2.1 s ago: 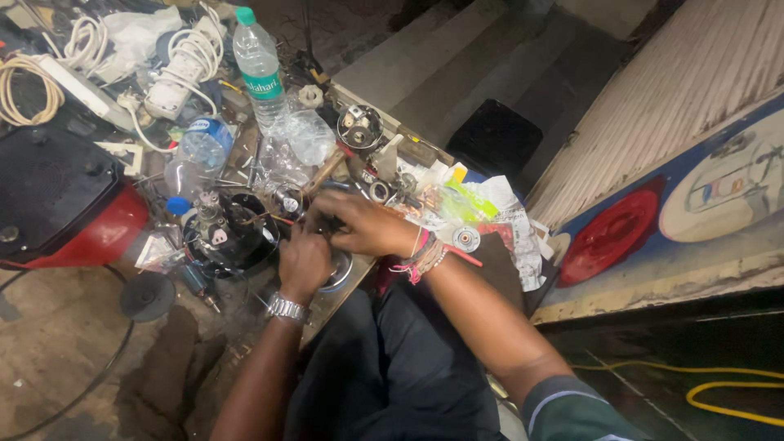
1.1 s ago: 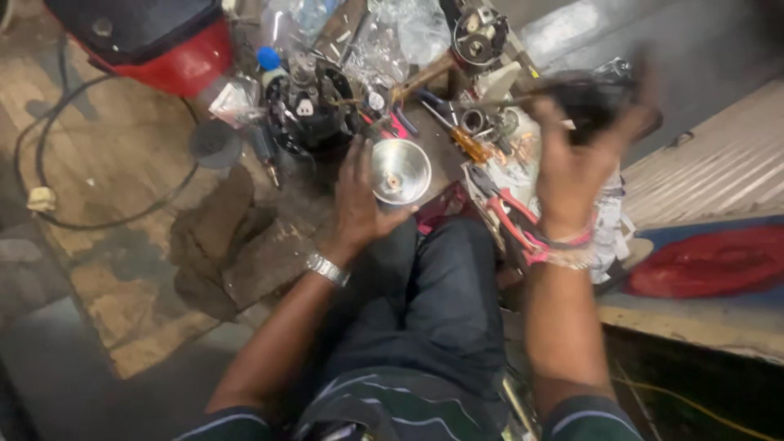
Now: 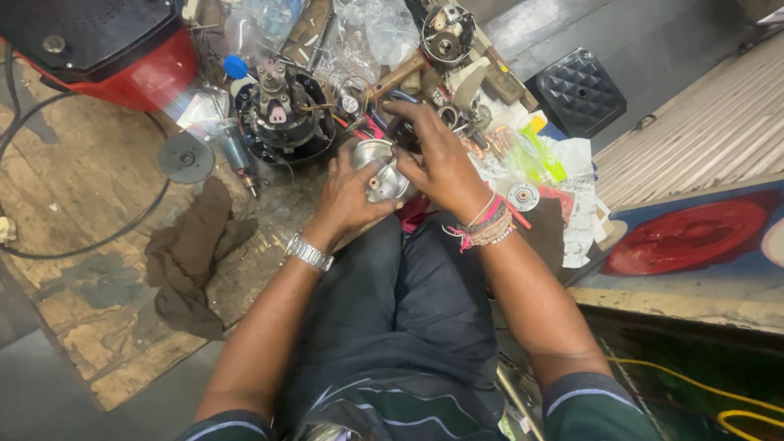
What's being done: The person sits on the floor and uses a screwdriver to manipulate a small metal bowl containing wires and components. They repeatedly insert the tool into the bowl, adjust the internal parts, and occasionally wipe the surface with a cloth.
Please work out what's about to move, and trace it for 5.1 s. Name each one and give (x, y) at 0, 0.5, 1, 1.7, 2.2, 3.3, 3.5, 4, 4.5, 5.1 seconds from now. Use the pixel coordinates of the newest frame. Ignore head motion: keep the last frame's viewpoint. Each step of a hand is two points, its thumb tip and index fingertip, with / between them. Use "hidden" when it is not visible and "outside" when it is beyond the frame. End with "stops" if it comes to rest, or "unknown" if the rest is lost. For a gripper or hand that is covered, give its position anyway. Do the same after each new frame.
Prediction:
screwdriver with bulky black handle: (402, 135) (397, 133) (389, 125) (396, 126) (408, 127) (392, 131) (383, 133) (390, 135) (394, 132) (383, 133)
left hand: (395, 207)/(388, 158) (394, 207)/(386, 157) (408, 185)/(383, 145) (406, 194)/(389, 148) (405, 182)/(390, 137) (396, 164)/(388, 152) (397, 165)/(384, 161) (397, 166)/(380, 166) (396, 165)/(389, 153) (400, 164)/(390, 152)
right hand: (400, 155)/(391, 105) (393, 155)/(381, 108) (377, 129)/(363, 128) (403, 117)/(392, 124) (404, 110)/(398, 110) (428, 126)/(423, 101) (442, 135)/(447, 124) (426, 133)/(467, 77) (425, 146)/(451, 82) (439, 125)/(442, 105)

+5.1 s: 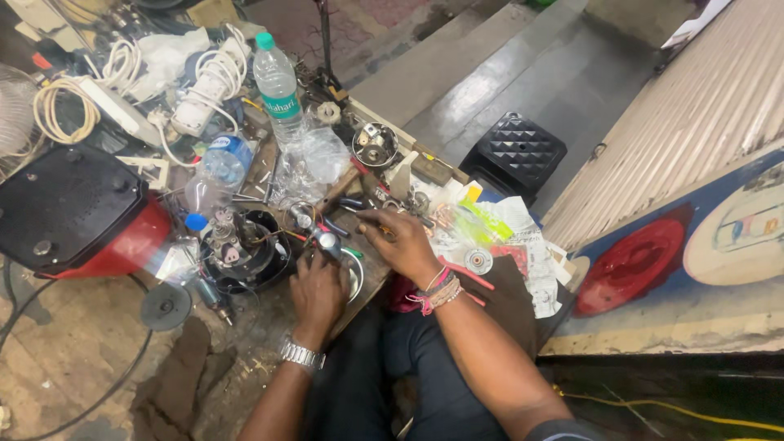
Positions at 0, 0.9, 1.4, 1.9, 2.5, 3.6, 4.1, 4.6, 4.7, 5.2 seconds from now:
small steel bowl: (345, 273) (335, 278) (330, 280) (329, 279) (331, 280) (327, 272) (327, 272) (336, 269) (335, 279) (327, 270)
screwdriver with bulky black handle: (326, 244) (329, 243) (337, 240) (341, 236) (342, 237) (341, 237) (341, 234) (360, 223) (358, 230) (354, 227)
left hand: (348, 266)/(338, 257) (340, 275)/(337, 266) (327, 300)/(293, 284) (317, 300)/(312, 295) (320, 299)/(310, 293) (304, 280)/(308, 276) (305, 285)/(300, 277) (300, 279)/(309, 274) (304, 266)/(314, 269) (333, 283)/(295, 249)
right hand: (362, 230)/(360, 214) (329, 271)/(331, 219) (336, 259)/(339, 213) (336, 257)/(337, 208) (337, 259)/(338, 208) (335, 257)/(337, 213) (336, 256)/(339, 208) (349, 239)/(376, 198) (347, 243)/(373, 201) (346, 241)/(361, 200)

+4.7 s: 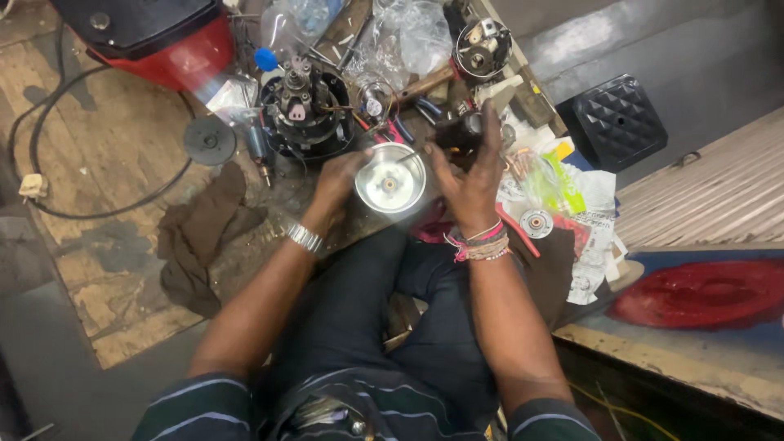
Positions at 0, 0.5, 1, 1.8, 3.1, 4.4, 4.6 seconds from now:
screwdriver with bulky black handle: (453, 136) (450, 130) (444, 135) (415, 122) (408, 122) (414, 112) (434, 120)
left hand: (366, 152)/(372, 159) (394, 181)/(368, 129) (406, 203)/(376, 124) (405, 201)/(383, 127) (405, 203)/(396, 143) stops
right hand: (432, 145)/(490, 108) (430, 143)/(476, 102) (426, 147)/(469, 98) (407, 139)/(419, 85) (413, 135)/(418, 83) (433, 79)/(422, 79) (455, 90)/(443, 92)

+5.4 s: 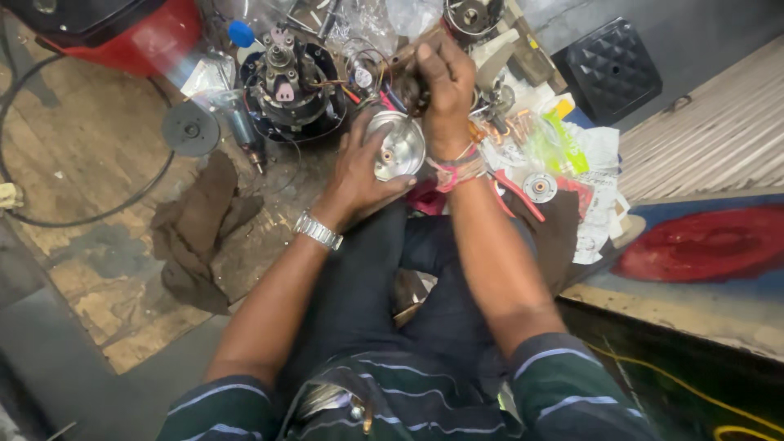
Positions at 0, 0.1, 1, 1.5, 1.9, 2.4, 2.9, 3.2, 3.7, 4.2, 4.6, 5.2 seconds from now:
screwdriver with bulky black handle: (414, 94) (431, 105) (416, 111) (396, 86) (415, 105) (417, 103) (411, 103) (406, 103) (414, 97) (410, 106) (411, 88) (416, 95)
left hand: (406, 184)/(391, 125) (405, 186)/(390, 127) (408, 184)/(402, 128) (399, 180)/(396, 124) (411, 184)/(402, 127) (410, 183)/(400, 128) (406, 187)/(393, 125) (411, 186)/(395, 125) (403, 182)/(387, 114) (408, 181)/(392, 114) (407, 184)/(385, 112) (405, 184)/(379, 108)
right hand: (425, 53)/(419, 72) (441, 65)/(435, 86) (417, 81)/(412, 101) (391, 56)/(389, 60) (421, 82)/(412, 96) (417, 80)/(408, 97) (426, 65)/(415, 74) (397, 88)/(391, 89) (441, 61)/(427, 65) (413, 80)/(390, 79) (425, 53)/(418, 53) (432, 59)/(420, 70)

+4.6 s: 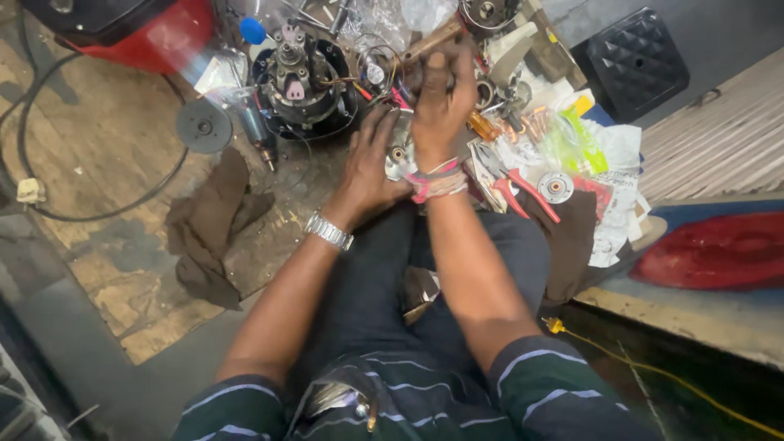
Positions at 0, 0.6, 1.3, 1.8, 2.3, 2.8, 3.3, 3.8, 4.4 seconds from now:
screwdriver with bulky black handle: (423, 88) (427, 95) (480, 116) (472, 125) (473, 125) (471, 124) (458, 127) (418, 122) (417, 123)
left hand: (418, 185)/(396, 112) (416, 185)/(389, 108) (421, 190)/(392, 104) (413, 188)/(392, 105) (406, 192)/(399, 104) (376, 156)/(369, 151) (377, 148)/(378, 144) (380, 147)/(381, 139) (380, 146)/(381, 136)
right hand: (436, 53)/(430, 53) (444, 59)/(432, 70) (517, 80)/(501, 88) (493, 96)/(482, 102) (502, 98)/(489, 103) (498, 93)/(485, 103) (479, 105)/(465, 105) (418, 118)/(410, 90) (417, 115)/(409, 95)

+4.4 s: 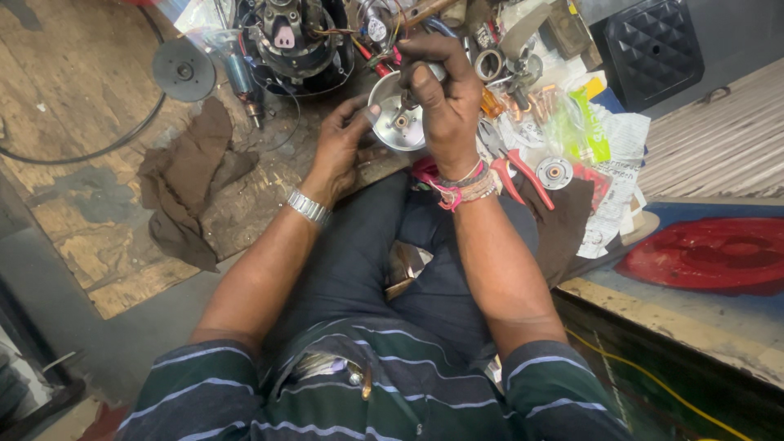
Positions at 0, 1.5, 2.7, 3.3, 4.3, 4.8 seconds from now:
left hand: (374, 108)/(376, 98) (377, 85)/(388, 101) (383, 80)/(390, 96) (384, 80)/(388, 98) (384, 80)/(386, 95) (374, 93)/(381, 110)
right hand: (416, 74)/(409, 50) (445, 30)/(420, 46) (446, 35)/(423, 59) (433, 43)/(413, 69) (430, 47)/(416, 38) (391, 76)/(375, 71)

